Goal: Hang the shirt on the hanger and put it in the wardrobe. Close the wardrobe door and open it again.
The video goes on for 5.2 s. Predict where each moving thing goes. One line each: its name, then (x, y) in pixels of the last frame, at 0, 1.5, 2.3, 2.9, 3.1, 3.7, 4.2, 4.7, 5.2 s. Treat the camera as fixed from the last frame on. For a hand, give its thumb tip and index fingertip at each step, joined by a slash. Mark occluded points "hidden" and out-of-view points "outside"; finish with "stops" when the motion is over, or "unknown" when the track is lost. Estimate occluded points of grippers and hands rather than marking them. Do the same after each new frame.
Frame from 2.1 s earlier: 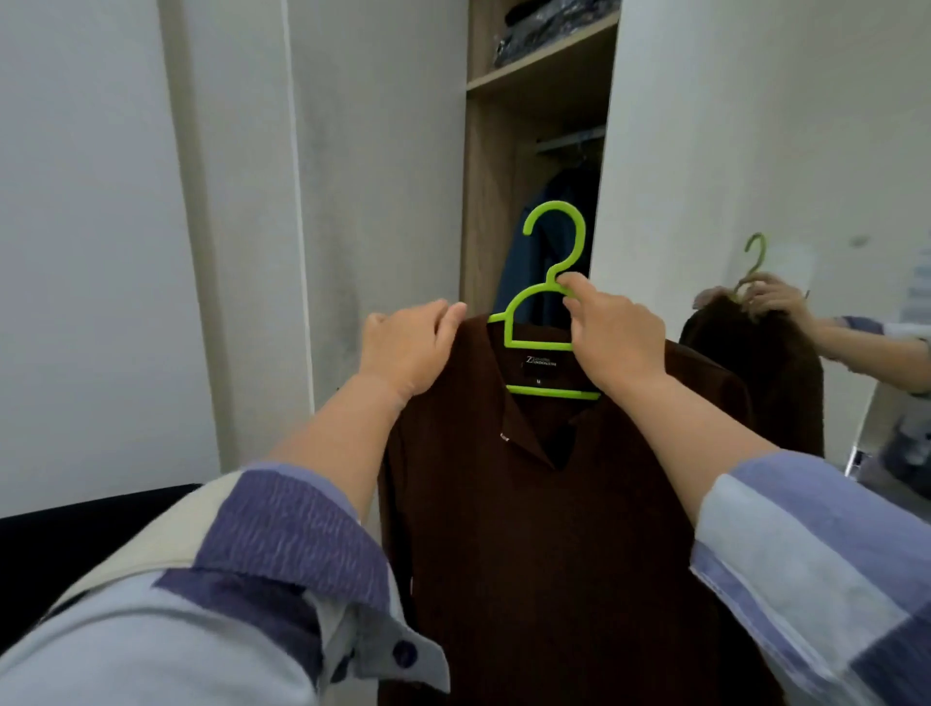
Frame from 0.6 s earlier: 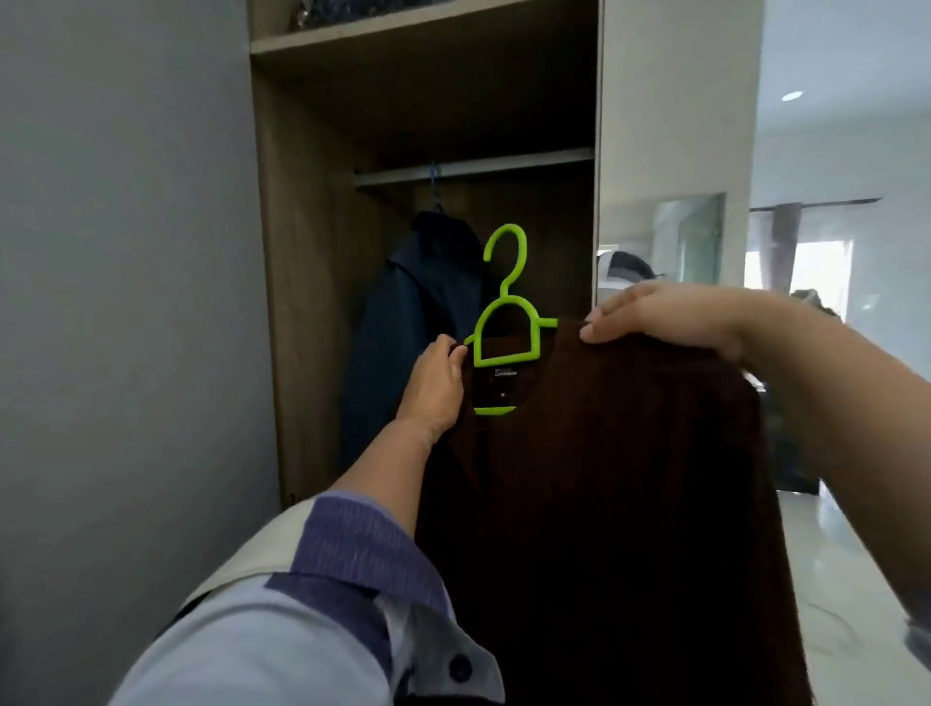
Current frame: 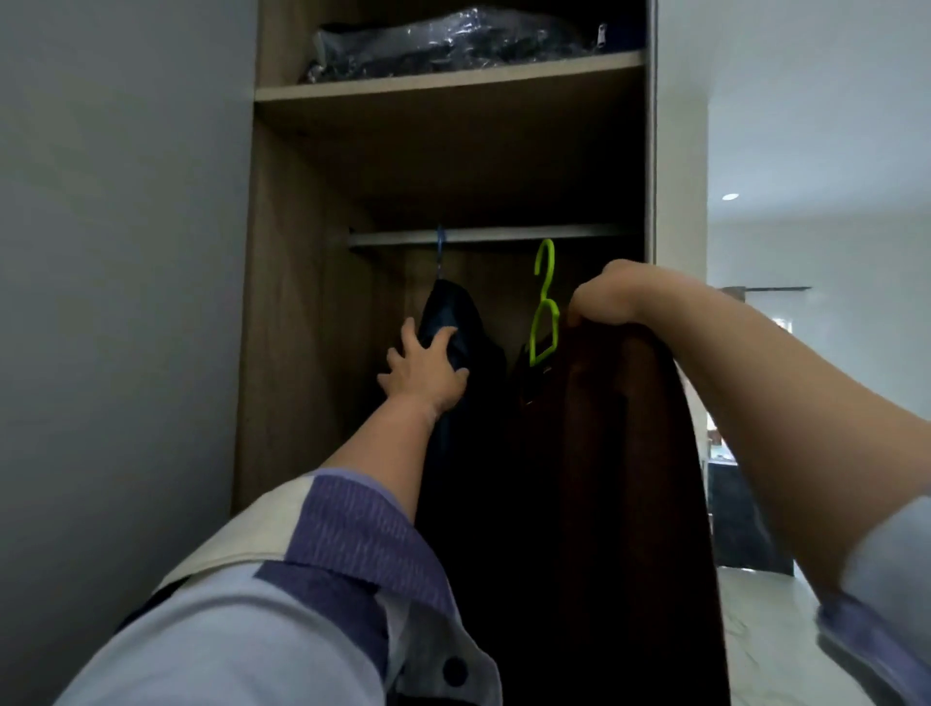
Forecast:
dark brown shirt: (611, 517) (545, 529) (598, 570) (598, 570) (598, 570) hidden hidden hidden hidden
lime green plastic hanger: (545, 303) (535, 269) hidden hidden hidden hidden hidden hidden hidden
white wardrobe door (left-hinged): (116, 335) (116, 335) (116, 335) outside outside (556, 595) (506, 533) (486, 558) outside
left hand: (465, 370)/(454, 332) (416, 427)/(428, 362) unknown
right hand: (573, 298)/(594, 299) (500, 407)/(538, 337) outside unknown

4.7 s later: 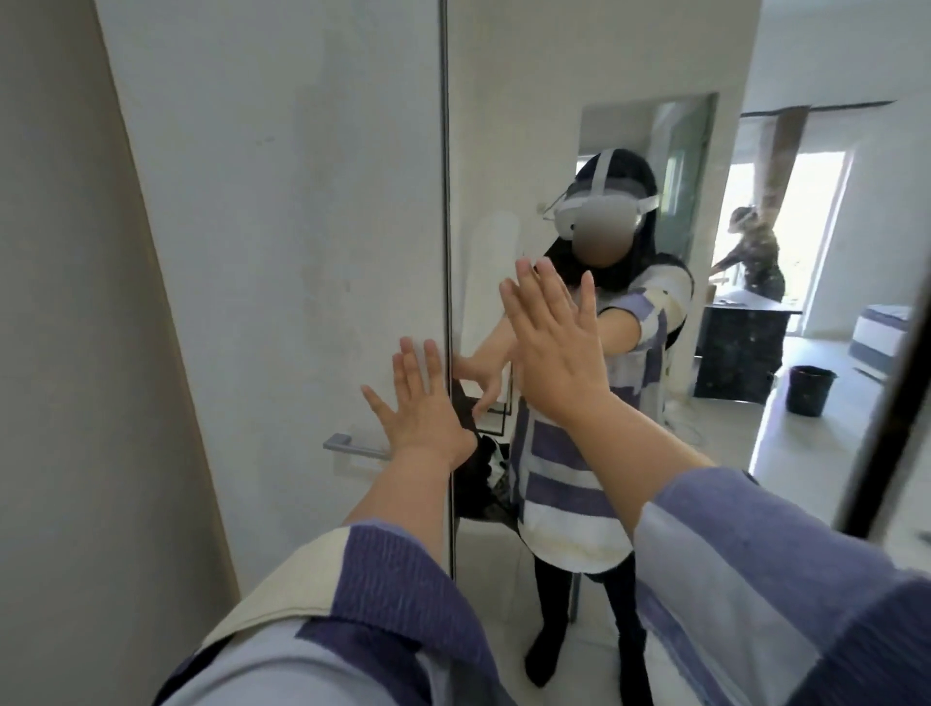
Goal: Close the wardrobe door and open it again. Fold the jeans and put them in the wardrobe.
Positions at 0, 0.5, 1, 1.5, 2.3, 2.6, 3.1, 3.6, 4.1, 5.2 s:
white wardrobe door (right-hinged): (912, 502) (912, 502) outside outside hidden hidden hidden hidden hidden hidden
left hand: (466, 431)/(424, 340) (809, 527)/(806, 414) (901, 563)/(864, 430) outside/(887, 432) unknown
right hand: (500, 352)/(510, 275) outside outside outside unknown

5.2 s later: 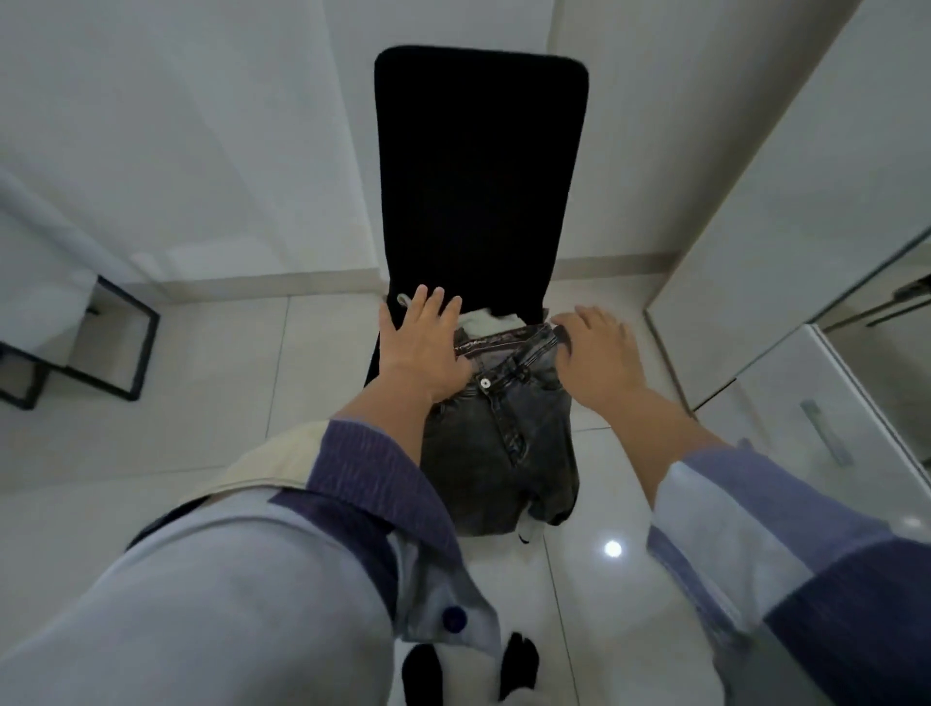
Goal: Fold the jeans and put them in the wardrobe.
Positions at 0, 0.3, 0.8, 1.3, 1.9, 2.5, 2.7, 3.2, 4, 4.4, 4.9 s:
faded dark grey jeans: (502, 434) (502, 434) (488, 417) (498, 416) (619, 399) outside hidden hidden hidden hidden outside
left hand: (467, 353)/(455, 288) (448, 370)/(429, 326) (440, 406)/(407, 366) (425, 389)/(406, 376) (524, 277)/(475, 206) unknown
right hand: (563, 341)/(557, 315) (534, 356)/(526, 333) (517, 359)/(527, 326) (537, 348)/(555, 327) (739, 275)/(767, 263) unknown

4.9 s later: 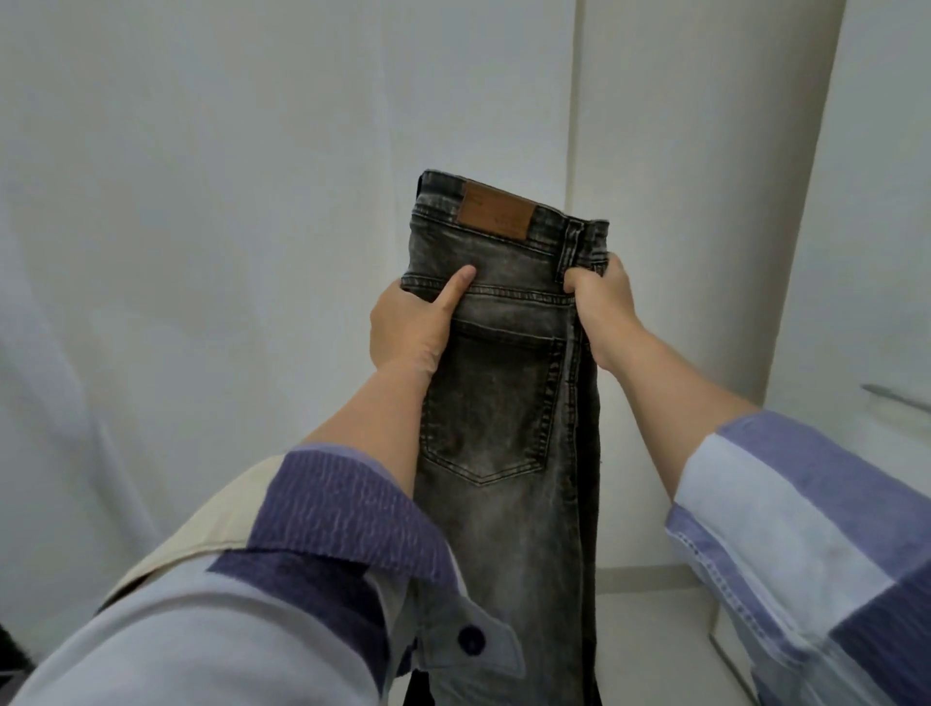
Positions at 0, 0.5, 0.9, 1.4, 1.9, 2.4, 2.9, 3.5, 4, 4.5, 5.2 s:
faded dark grey jeans: (502, 444) (489, 433) (485, 502) (488, 667) outside outside outside outside (508, 682) (505, 635) outside
left hand: (470, 259)/(445, 286) (468, 338)/(450, 338) (471, 410)/(457, 403) (466, 612)/(455, 584) outside outside outside outside (456, 568)/(449, 605) (463, 625)/(455, 639) outside/(485, 693)
right hand: (570, 280)/(569, 261) (525, 344)/(524, 324) (525, 413)/(521, 392) (538, 600)/(534, 577) outside outside outside outside (549, 596)/(558, 580) (558, 636)/(565, 608) outside/(551, 697)

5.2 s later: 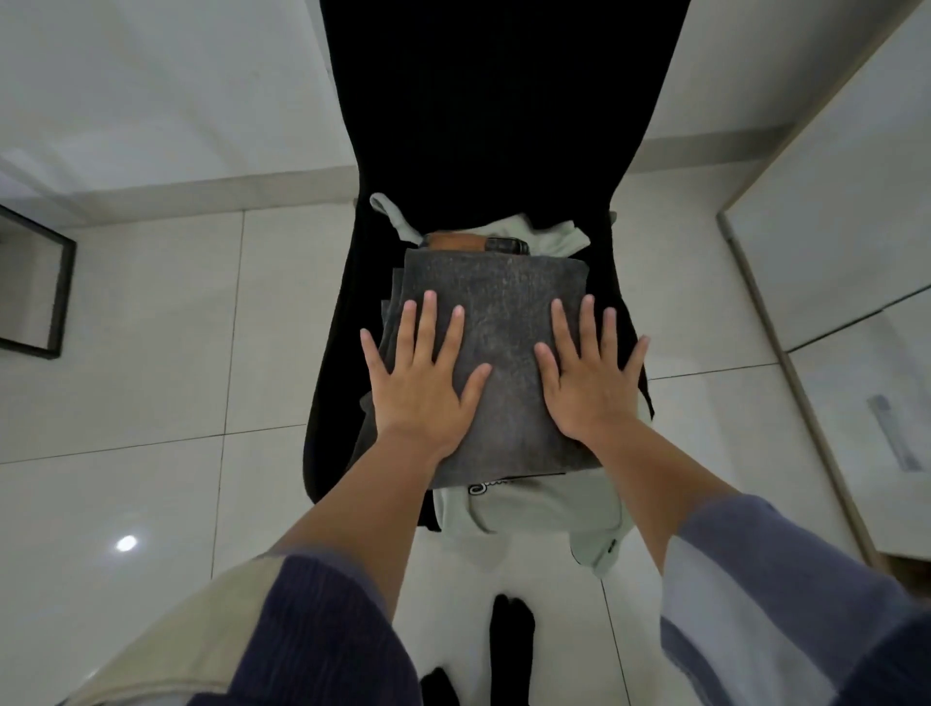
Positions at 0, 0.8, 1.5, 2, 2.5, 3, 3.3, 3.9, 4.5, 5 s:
faded dark grey jeans: (498, 361) (501, 365) hidden hidden hidden outside outside outside outside hidden
left hand: (484, 362)/(456, 301) (441, 292)/(396, 324) unknown
right hand: (543, 345)/(561, 297) (578, 294)/(590, 322) unknown

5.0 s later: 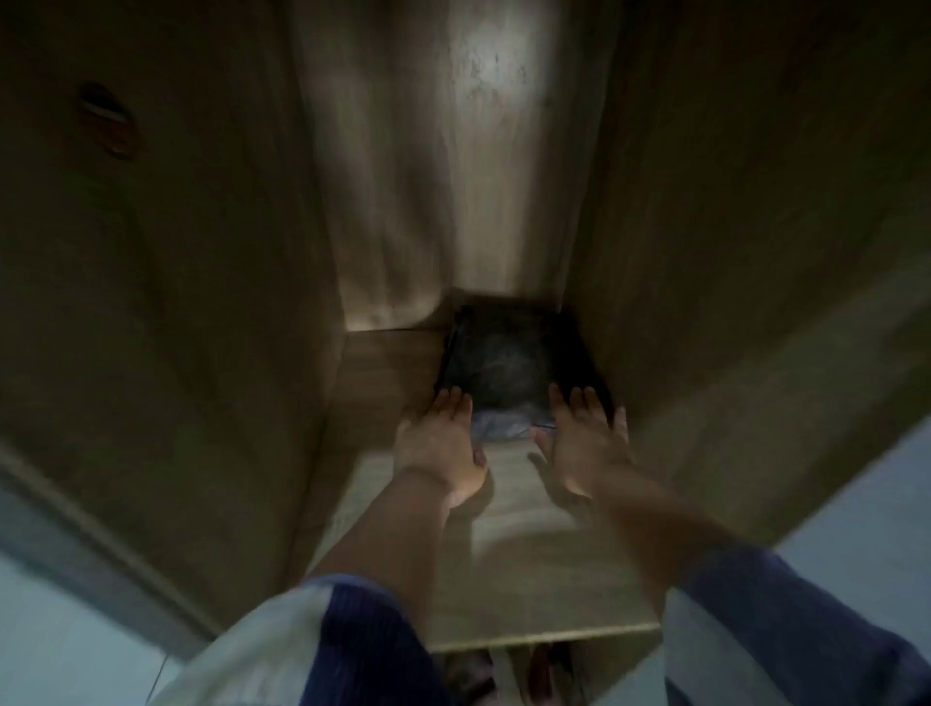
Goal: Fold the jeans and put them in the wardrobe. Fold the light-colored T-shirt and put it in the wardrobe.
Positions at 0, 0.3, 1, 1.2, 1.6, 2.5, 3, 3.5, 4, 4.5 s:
faded dark grey jeans: (512, 368) (491, 400) (491, 400) hidden hidden hidden hidden hidden hidden hidden
left hand: (480, 438)/(467, 381) (450, 578)/(407, 470) unknown
right hand: (535, 422)/(555, 380) (522, 549)/(551, 466) unknown

